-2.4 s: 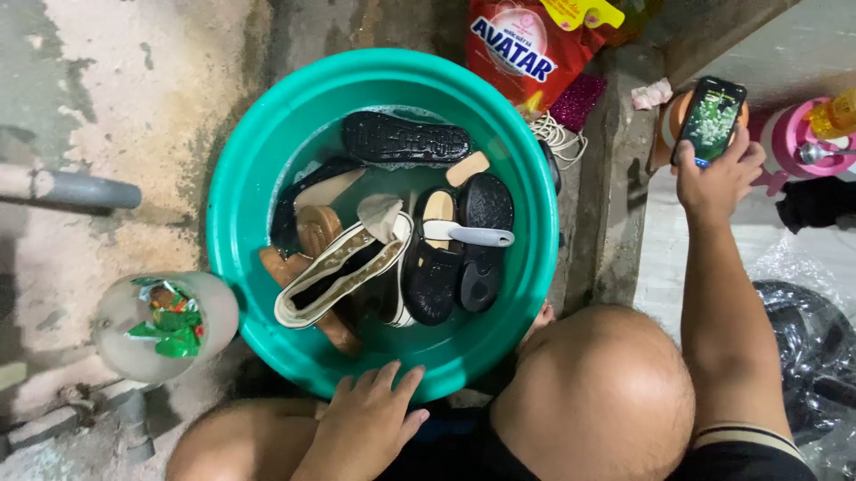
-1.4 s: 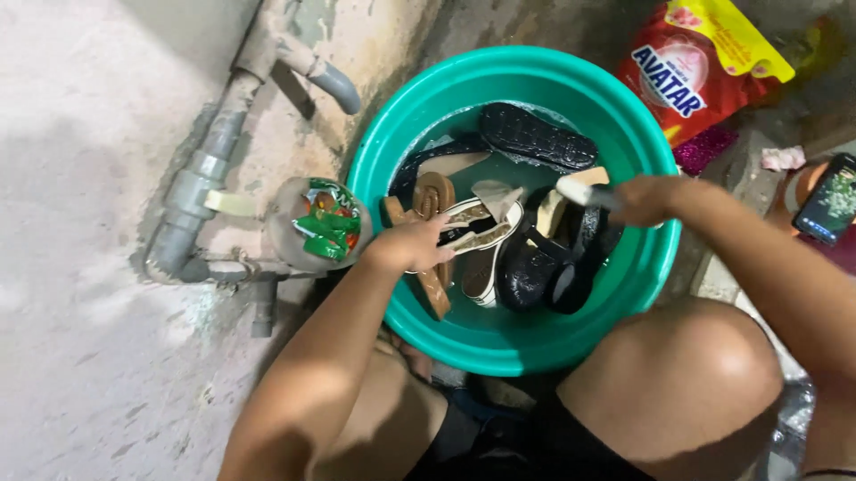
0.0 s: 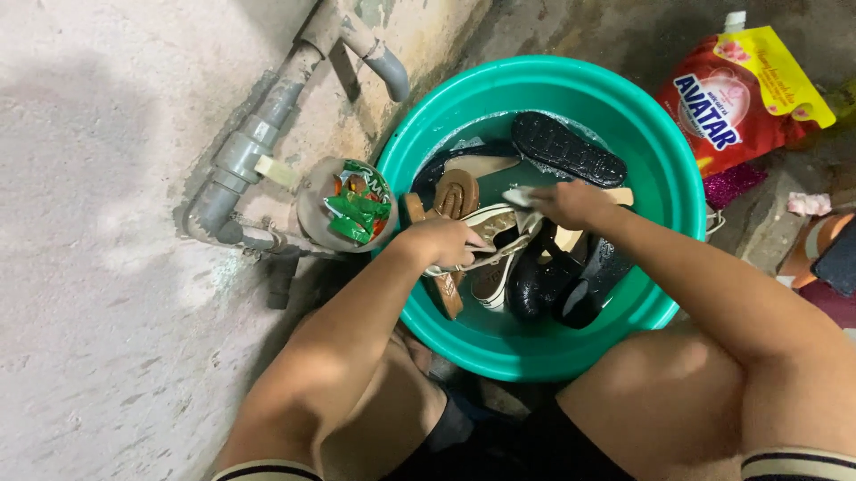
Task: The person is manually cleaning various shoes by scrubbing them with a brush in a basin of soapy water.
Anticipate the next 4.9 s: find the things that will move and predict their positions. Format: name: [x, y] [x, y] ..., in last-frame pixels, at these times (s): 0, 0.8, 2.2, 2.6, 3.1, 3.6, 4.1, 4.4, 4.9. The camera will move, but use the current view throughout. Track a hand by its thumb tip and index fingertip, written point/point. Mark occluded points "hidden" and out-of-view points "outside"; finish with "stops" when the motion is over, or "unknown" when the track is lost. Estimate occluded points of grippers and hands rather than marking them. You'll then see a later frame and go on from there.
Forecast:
white scrub brush with grey handle: [532, 199] [515, 219] [501, 224] [506, 221] [497, 227] [521, 214] [505, 217] [512, 207] [525, 220]
left hand: [474, 255]/[480, 245] [463, 262]/[453, 260] [461, 258]/[457, 249] [463, 263]/[452, 254] [466, 264]/[454, 253] [466, 266]/[449, 265] [464, 238]/[455, 252] [476, 214]/[470, 229] [477, 262]/[465, 281]
right hand: [532, 208]/[528, 200] [523, 227]/[512, 214] [509, 232]/[498, 220] [514, 229]/[505, 220] [507, 236]/[495, 223] [525, 222]/[516, 214] [511, 219]/[508, 214] [520, 204]/[514, 206] [529, 220]/[531, 222]

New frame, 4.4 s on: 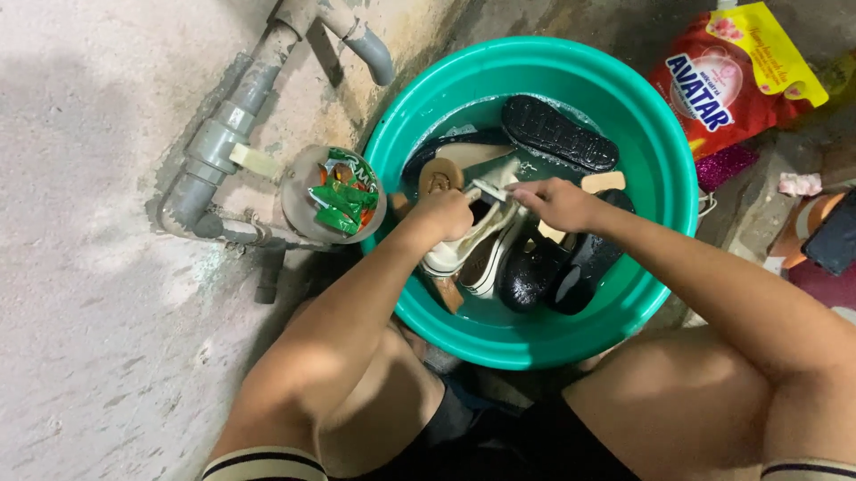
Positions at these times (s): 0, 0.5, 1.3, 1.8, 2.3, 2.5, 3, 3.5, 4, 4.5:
white scrub brush with grey handle: [502, 194] [514, 207] [520, 205] [513, 214] [506, 218] [511, 191] [523, 158] [527, 162] [516, 150] [505, 183]
tan and cream high-top sneaker: [476, 224] [480, 238] [491, 225] [490, 234] [473, 230] [477, 211] [483, 149] [483, 154] [477, 143] [465, 162]
left hand: [465, 202]/[460, 217] [468, 251]/[457, 270] [451, 192]/[459, 205] [473, 199]/[468, 212] [465, 191]/[462, 196] [463, 174]/[464, 190] [458, 140]/[433, 162] [449, 142]/[427, 161] [446, 128]/[422, 149] [438, 138]/[419, 152]
right hand: [509, 190]/[504, 192] [519, 207]/[521, 208] [536, 206]/[519, 194] [525, 213]/[518, 211] [522, 215]/[513, 217] [528, 199]/[517, 188] [529, 163]/[528, 146] [537, 177]/[534, 152] [521, 169]/[523, 138] [515, 196]/[509, 169]

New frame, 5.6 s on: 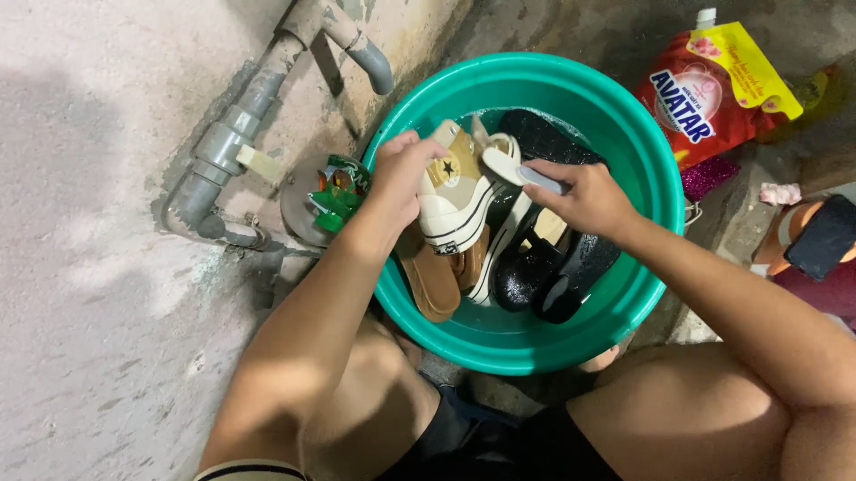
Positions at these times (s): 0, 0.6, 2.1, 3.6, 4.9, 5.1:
white scrub brush with grey handle: [519, 174] [524, 176] [514, 240] [526, 204] [496, 219] [505, 211]
tan and cream high-top sneaker: [459, 184] [459, 218] [461, 244] [472, 215] [460, 197] [451, 198]
left hand: [447, 149]/[433, 154] [449, 162]/[439, 175] [469, 212]/[438, 208] [458, 214]/[458, 220] [432, 172]/[430, 176] [416, 162]/[419, 171]
right hand: [528, 190]/[529, 167] [530, 193]/[533, 175] [523, 246]/[511, 228] [528, 217]/[543, 198] [503, 217]/[496, 219] [506, 209]/[504, 212]

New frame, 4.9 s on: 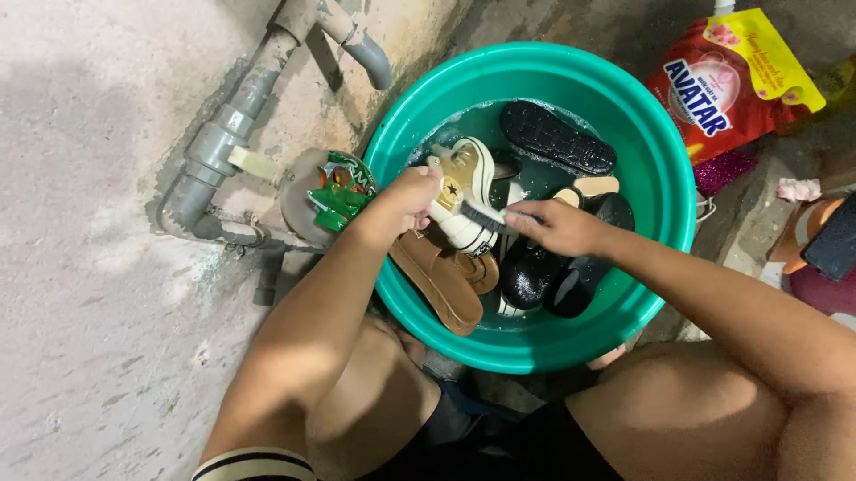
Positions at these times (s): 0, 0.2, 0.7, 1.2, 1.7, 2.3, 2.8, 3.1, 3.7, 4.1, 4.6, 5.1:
white scrub brush with grey handle: [498, 219] [508, 210] [533, 151] [748, 76] [759, 34] [616, 110] [536, 217] [534, 220] [544, 213] [551, 206] [548, 197] [568, 158]
tan and cream high-top sneaker: [463, 195] [453, 197] [496, 199] [598, 151] [591, 160] [520, 151] [512, 165] [516, 170] [517, 170] [528, 156] [510, 163] [510, 148]
left hand: [434, 170]/[433, 174] [417, 160]/[421, 169] [455, 157]/[459, 162] [540, 47]/[571, 94] [553, 139]/[561, 133] [509, 97]/[499, 97] [511, 86]/[493, 97] [515, 99]/[499, 109] [532, 90]/[513, 104] [535, 106]/[523, 101] [487, 91]/[487, 96] [470, 80]/[466, 91]
right hand: [505, 217]/[498, 218] [509, 208]/[508, 211] [523, 169]/[533, 181] [640, 170]/[705, 94] [652, 107]/[699, 83] [625, 115]/[635, 132] [533, 228]/[574, 223] [530, 235]/[572, 228] [554, 211]/[582, 205] [555, 224]/[588, 210] [552, 215]/[591, 203] [566, 182]/[598, 179]

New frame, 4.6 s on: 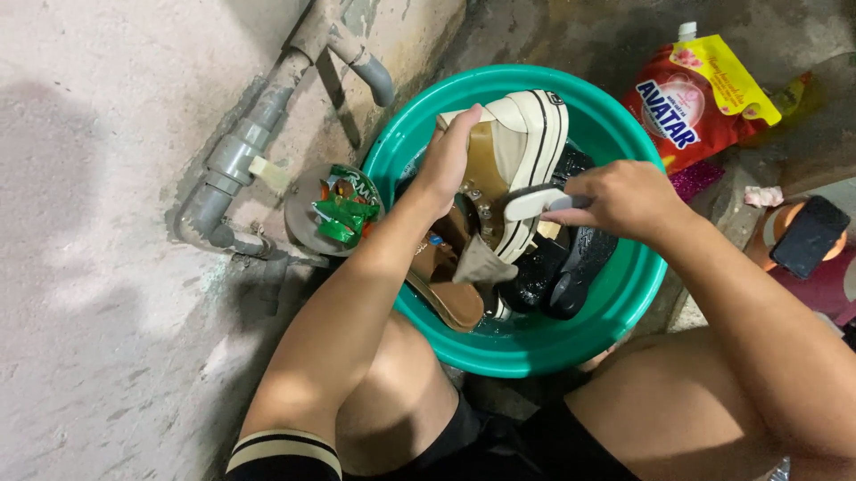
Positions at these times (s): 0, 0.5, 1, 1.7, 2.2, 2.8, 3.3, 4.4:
white scrub brush with grey handle: [542, 203] [558, 167] [528, 214] [527, 212] [542, 207] [534, 229] [560, 162] [607, 135]
tan and cream high-top sneaker: [508, 171] [507, 158] [498, 163] [504, 168] [498, 167] [489, 169] [491, 170] [516, 150]
left hand: [488, 106]/[485, 111] [471, 97]/[464, 107] [463, 103]/[458, 112] [490, 110]/[476, 115] [467, 96]/[463, 106] [441, 103]/[436, 111] [456, 105]/[451, 115] [573, 188]/[543, 199]
right hand: [546, 219]/[581, 207] [558, 189]/[586, 186] [532, 226]/[562, 225] [531, 221]/[562, 220] [545, 220]/[572, 224] [537, 245]/[558, 236] [555, 182]/[585, 183] [600, 155]/[617, 151]

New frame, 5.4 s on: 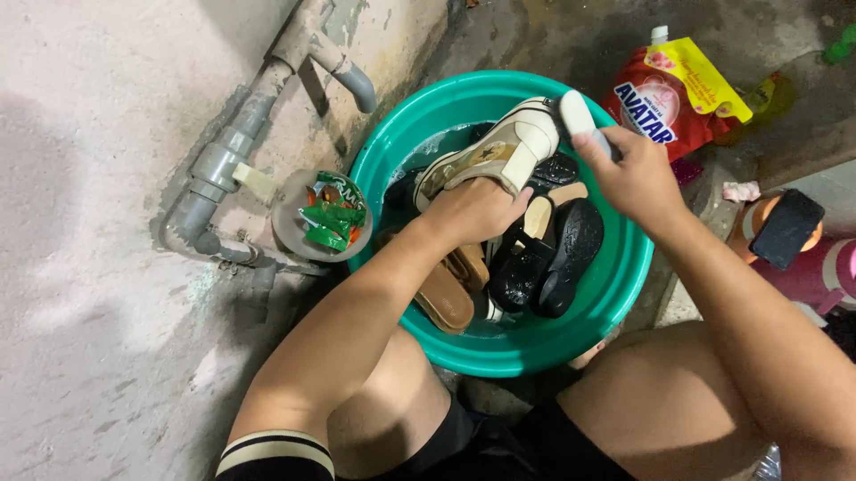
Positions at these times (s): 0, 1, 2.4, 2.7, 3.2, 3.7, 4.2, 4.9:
white scrub brush with grey handle: [584, 124] [578, 134] [570, 139] [572, 141] [553, 158] [561, 149] [568, 142] [527, 185]
tan and cream high-top sneaker: [492, 158] [493, 162] [490, 170] [489, 170] [492, 171] [484, 172] [488, 171] [514, 195]
left hand: [535, 173]/[507, 199] [532, 189]/[508, 205] [529, 183]/[503, 208] [532, 187]/[504, 213] [533, 184]/[509, 207] [531, 185]/[504, 207] [530, 182]/[504, 207] [493, 122]/[530, 137]
right hand: [574, 141]/[584, 148] [569, 150]/[583, 160] [562, 161]/[572, 166] [563, 159]/[574, 164] [547, 178]/[556, 177] [551, 173]/[564, 170] [560, 165]/[572, 164] [520, 203]/[539, 189]

